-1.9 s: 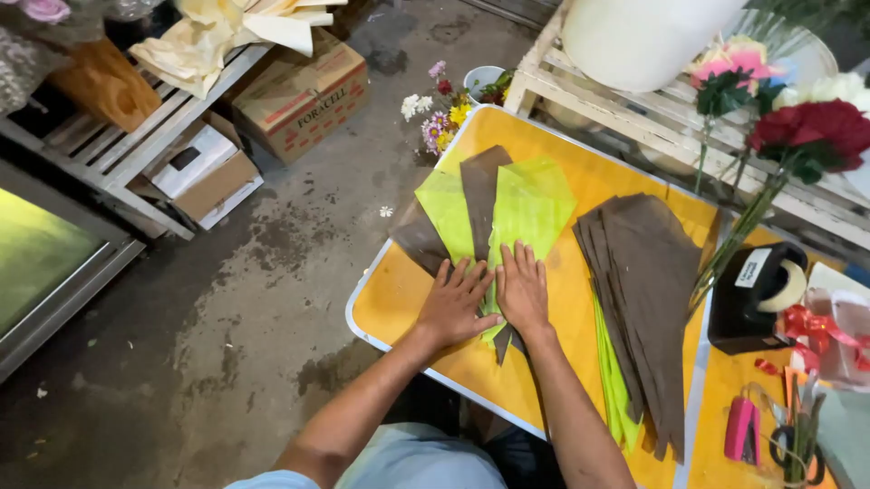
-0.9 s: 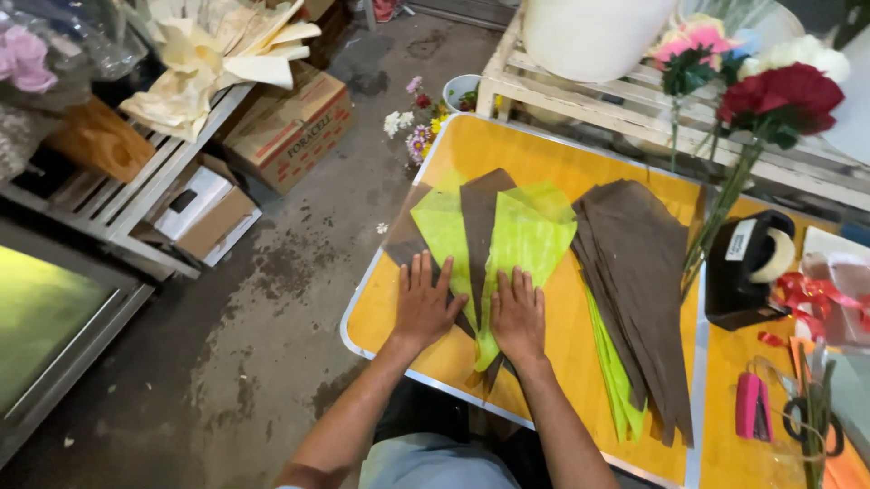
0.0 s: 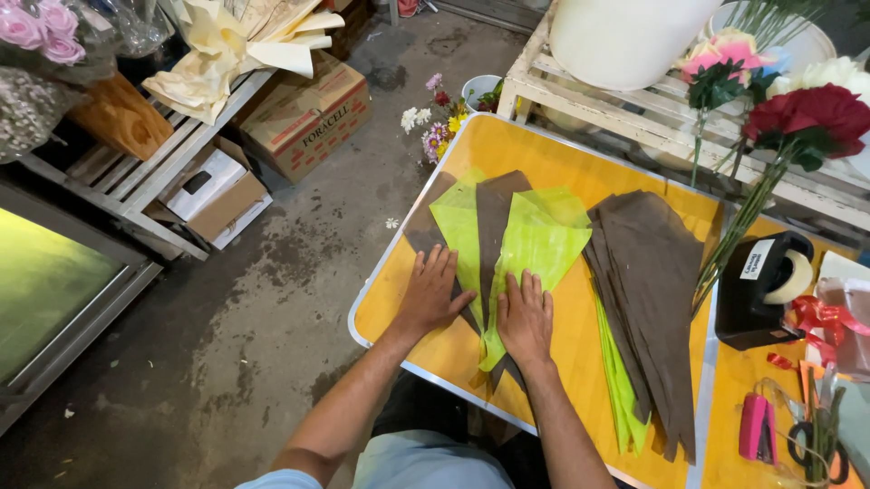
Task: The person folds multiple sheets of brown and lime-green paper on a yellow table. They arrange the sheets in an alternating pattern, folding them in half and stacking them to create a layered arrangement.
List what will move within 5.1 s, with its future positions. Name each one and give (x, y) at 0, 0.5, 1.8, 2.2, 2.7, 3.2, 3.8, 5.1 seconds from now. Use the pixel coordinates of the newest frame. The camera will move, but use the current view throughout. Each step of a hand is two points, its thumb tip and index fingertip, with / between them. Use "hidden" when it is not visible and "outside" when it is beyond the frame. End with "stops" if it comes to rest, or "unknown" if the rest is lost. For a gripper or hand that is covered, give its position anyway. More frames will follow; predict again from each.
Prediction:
lime-green folded paper sheet: (537, 247) (535, 243) (534, 231) (528, 244) (502, 218) stops
brown folded paper sheet: (661, 288) (661, 288) (661, 288) (661, 288) (688, 295) (686, 317) (666, 295) (537, 262)
stack of brown paper sheets: (647, 285) (647, 285) (647, 285) (647, 285) (676, 282) (674, 296) (658, 290) (658, 290)
left hand: (478, 295)/(456, 253) (478, 297)/(450, 255) (507, 336)/(507, 292) (506, 339)/(506, 294) (509, 342)/(505, 298) (509, 343)/(506, 298) (508, 349)/(503, 302) (477, 342)/(497, 300)
right hand: (502, 293)/(509, 273) (499, 289)/(506, 270) (516, 260)/(521, 244) (538, 238)/(546, 222) (620, 291)/(614, 272) (683, 376)/(709, 362) (661, 353)/(676, 337) (526, 330)/(546, 306)

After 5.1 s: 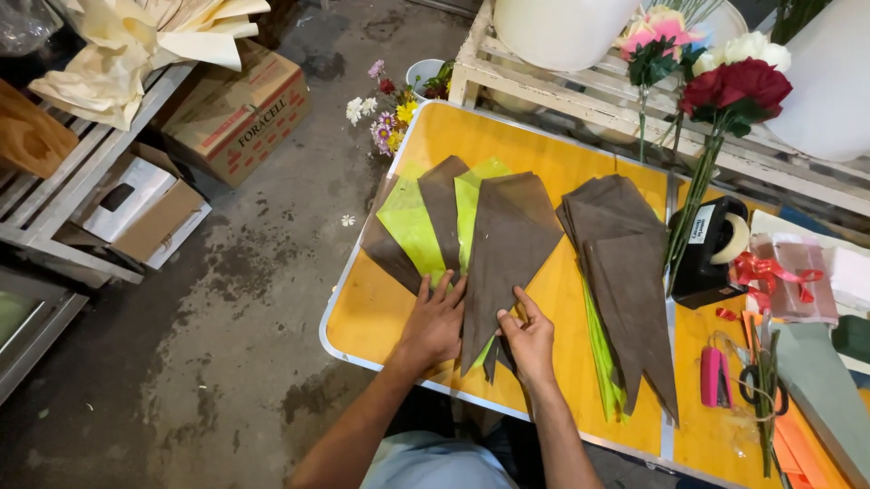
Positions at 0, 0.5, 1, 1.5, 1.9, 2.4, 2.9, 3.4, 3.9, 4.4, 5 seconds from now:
lime-green folded paper sheet: (469, 204) (469, 204) (469, 204) (469, 204) (469, 204) (469, 204) (456, 199) stops
brown folded paper sheet: (508, 247) (512, 248) (513, 247) (514, 247) (516, 248) (523, 231) (508, 215) (507, 217) (497, 234) stops
left hand: (459, 334)/(473, 289) (461, 337)/(470, 287) (459, 310)/(472, 267) (488, 324)/(482, 289) (486, 326)/(483, 289) (487, 327)/(481, 291) (495, 316)/(482, 282) stops
right hand: (504, 315)/(520, 289) (503, 318)/(519, 293) (502, 316)/(520, 291) (507, 317)/(521, 294) (508, 319)/(520, 300) (481, 249)/(490, 222) (469, 243)/(473, 219) (475, 232)/(478, 211) (489, 176)/(497, 158) (482, 215)/(487, 193) (489, 188)/(498, 167)

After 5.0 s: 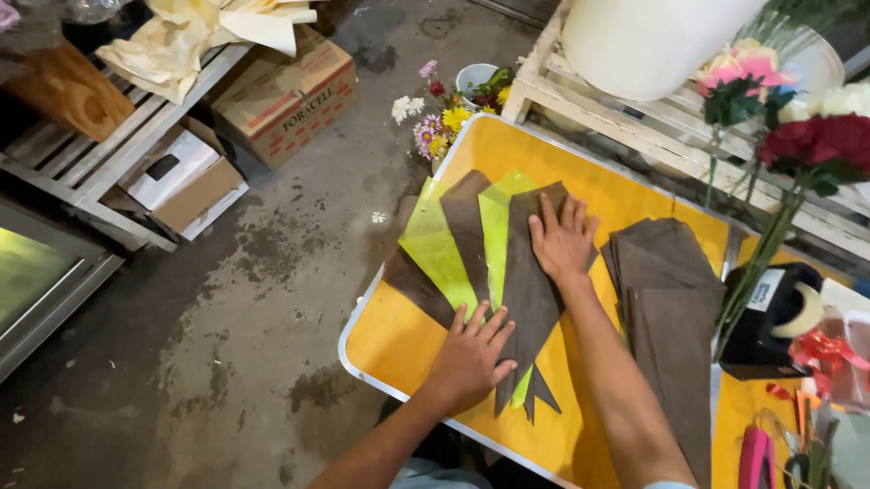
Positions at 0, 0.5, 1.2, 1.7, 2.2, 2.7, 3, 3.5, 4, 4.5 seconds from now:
fan of brown and lime-green paper sheets: (439, 254) (438, 253) (439, 250) (440, 248) (441, 249) (421, 270) (420, 271) (426, 275) stops
lime-green folded paper sheet: (493, 225) (493, 223) (493, 223) (495, 217) (498, 218) (463, 230) stops
brown folded paper sheet: (537, 265) (545, 251) (544, 252) (543, 253) (540, 256) (515, 256) (516, 257) (516, 248) stops
lime-green folded paper sheet: hidden hidden hidden hidden hidden hidden hidden (650, 423) (654, 420) (656, 385)
stack of brown paper sheets: (669, 310) (669, 310) (669, 310) (669, 310) (669, 310) (669, 310) (674, 314) (670, 305) (680, 315) (671, 287)
left hand: (517, 364)/(513, 322) (514, 355)/(518, 316) (514, 359)/(518, 324) (510, 355)/(513, 325) (511, 358)/(517, 324) (519, 367)/(511, 331) (521, 355)/(517, 328) (640, 395)/(642, 390) (668, 414)/(638, 394) (664, 418)/(663, 412)
right hand: (532, 218)/(544, 196) (505, 252)/(513, 227) (504, 249)/(511, 224) (504, 245)/(512, 222) (519, 249)/(526, 222) (635, 397)/(667, 369) (690, 419)/(685, 365) (659, 407)/(670, 378) (721, 409)/(715, 383) (679, 395)/(678, 393)

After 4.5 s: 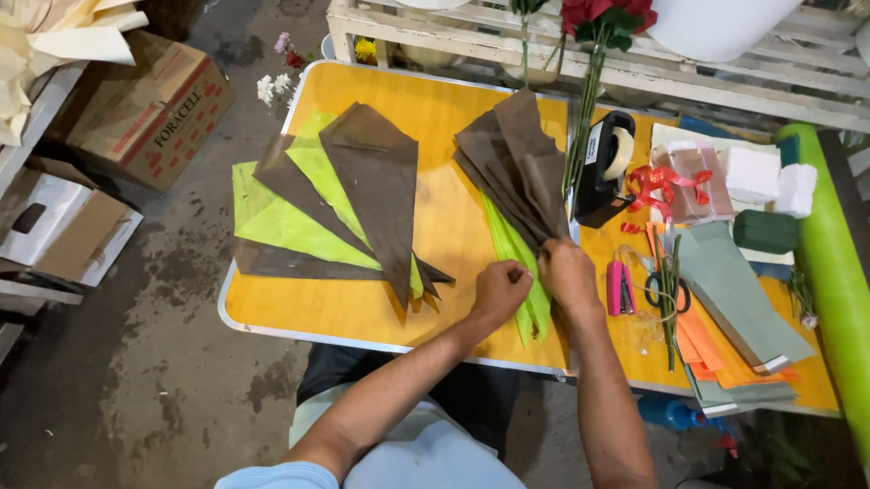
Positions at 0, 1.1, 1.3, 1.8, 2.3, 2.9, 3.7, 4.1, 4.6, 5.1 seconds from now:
fan of brown and lime-green paper sheets: (294, 223) (294, 223) (294, 223) (294, 223) (294, 223) (280, 220) (272, 224) stops
lime-green folded paper sheet: (321, 174) (321, 174) (321, 174) (321, 174) (321, 174) (317, 170) (304, 176) stops
brown folded paper sheet: (377, 179) (377, 179) (377, 179) (377, 179) (377, 179) (370, 170) (326, 153) stops
lime-green folded paper sheet: (514, 251) (507, 216) (496, 228) (428, 225) (409, 229) (443, 223) (393, 183) (394, 191) (388, 183) (389, 183)
stack of brown paper sheets: (522, 170) (547, 169) (541, 176) (506, 178) (517, 183) stops
left hand: (529, 277)/(529, 273) (496, 252)/(485, 217) (473, 262)/(469, 219) (420, 277)/(411, 229) (386, 281)/(382, 237) (377, 245)/(374, 231) (366, 258)/(363, 235) (362, 251)/(357, 228) (360, 242)/(356, 207) (381, 264)/(370, 227)
right hand: (542, 256)/(544, 256) (568, 258)/(580, 198) (558, 256)/(569, 197) (514, 243)/(549, 207) (446, 244)/(461, 212) (479, 231)/(497, 195) (421, 196)/(434, 165) (422, 203)/(434, 172) (411, 202)/(424, 171) (413, 199)/(425, 171)

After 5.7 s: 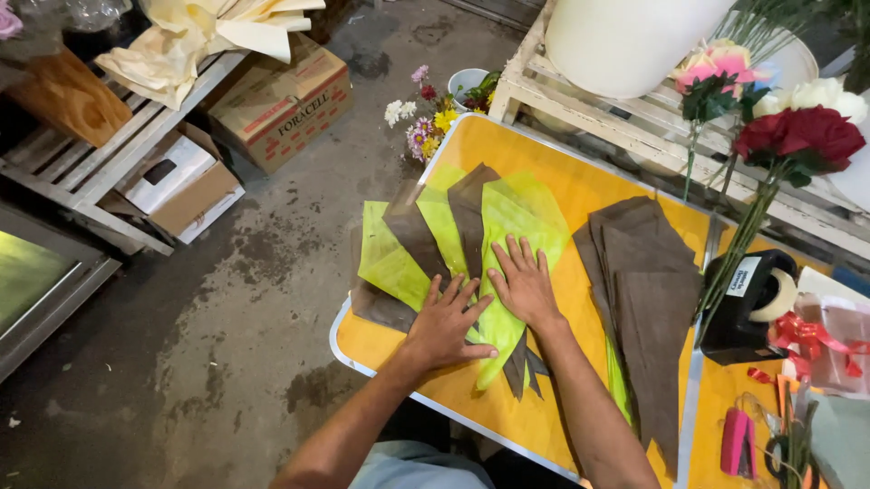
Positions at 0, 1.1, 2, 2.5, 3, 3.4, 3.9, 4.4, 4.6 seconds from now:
left hand: (496, 355)/(490, 297) (495, 353)/(494, 303) (496, 356)/(495, 304) (503, 359)/(498, 306) (501, 360)/(497, 307) (505, 357)/(498, 304) (501, 350)/(499, 299) (497, 290)/(490, 252) (494, 293)/(488, 252)
right hand: (489, 272)/(492, 245) (485, 245)/(493, 221) (503, 366)/(504, 339) (515, 364)/(515, 335) (522, 378)/(531, 342) (524, 372)/(527, 354) (521, 349)/(515, 326) (500, 331)/(500, 307) (499, 329)/(500, 304)

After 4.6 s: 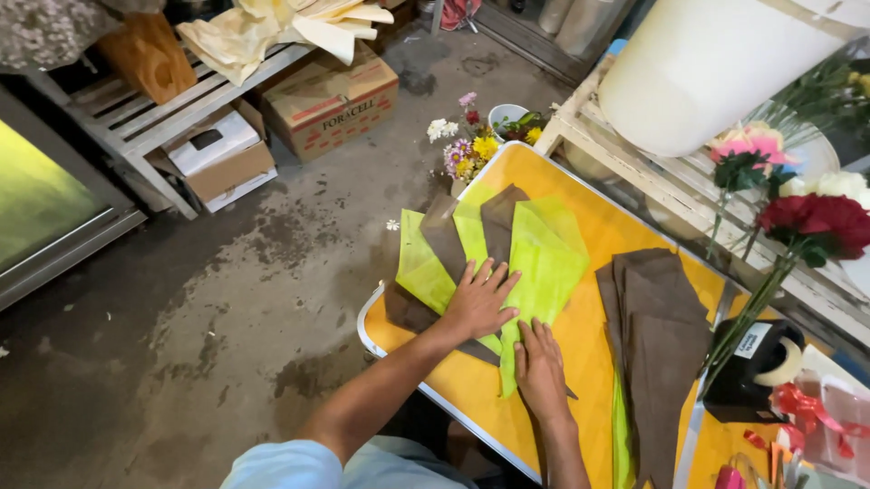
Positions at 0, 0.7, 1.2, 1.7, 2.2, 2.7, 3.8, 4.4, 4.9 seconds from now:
fan of brown and lime-green paper sheets: (428, 269) (430, 268) (428, 276) (416, 290) (434, 300) (428, 295) (417, 293) stops
lime-green folded paper sheet: (470, 231) (470, 235) (468, 236) (451, 243) (467, 257) (462, 251) (455, 249) stops
brown folded paper sheet: (498, 220) (496, 221) (491, 222) (472, 223) (481, 238) (478, 232) stops
lime-green folded paper sheet: (541, 269) (541, 266) (531, 273) (522, 267) (527, 274) (526, 269) (502, 231) stops
brown folded paper sheet: hidden (671, 364) (671, 364) (667, 376) (658, 375) (656, 365) (550, 263) stops
left hand: (519, 310)/(519, 271) (520, 318)/(517, 284) (523, 325)/(517, 287) (517, 322)/(514, 280) (540, 375)/(544, 340) (533, 377)/(535, 340) (509, 371)/(510, 345) (524, 375)/(515, 336) (503, 331)/(503, 312)
right hand: (517, 345)/(521, 322) (518, 341)/(524, 320) (642, 403)/(649, 394) (642, 425)/(671, 420) (652, 409)/(671, 403) (661, 410)/(668, 391) (554, 313)/(571, 296) (545, 319)/(558, 304) (537, 323)/(551, 308)

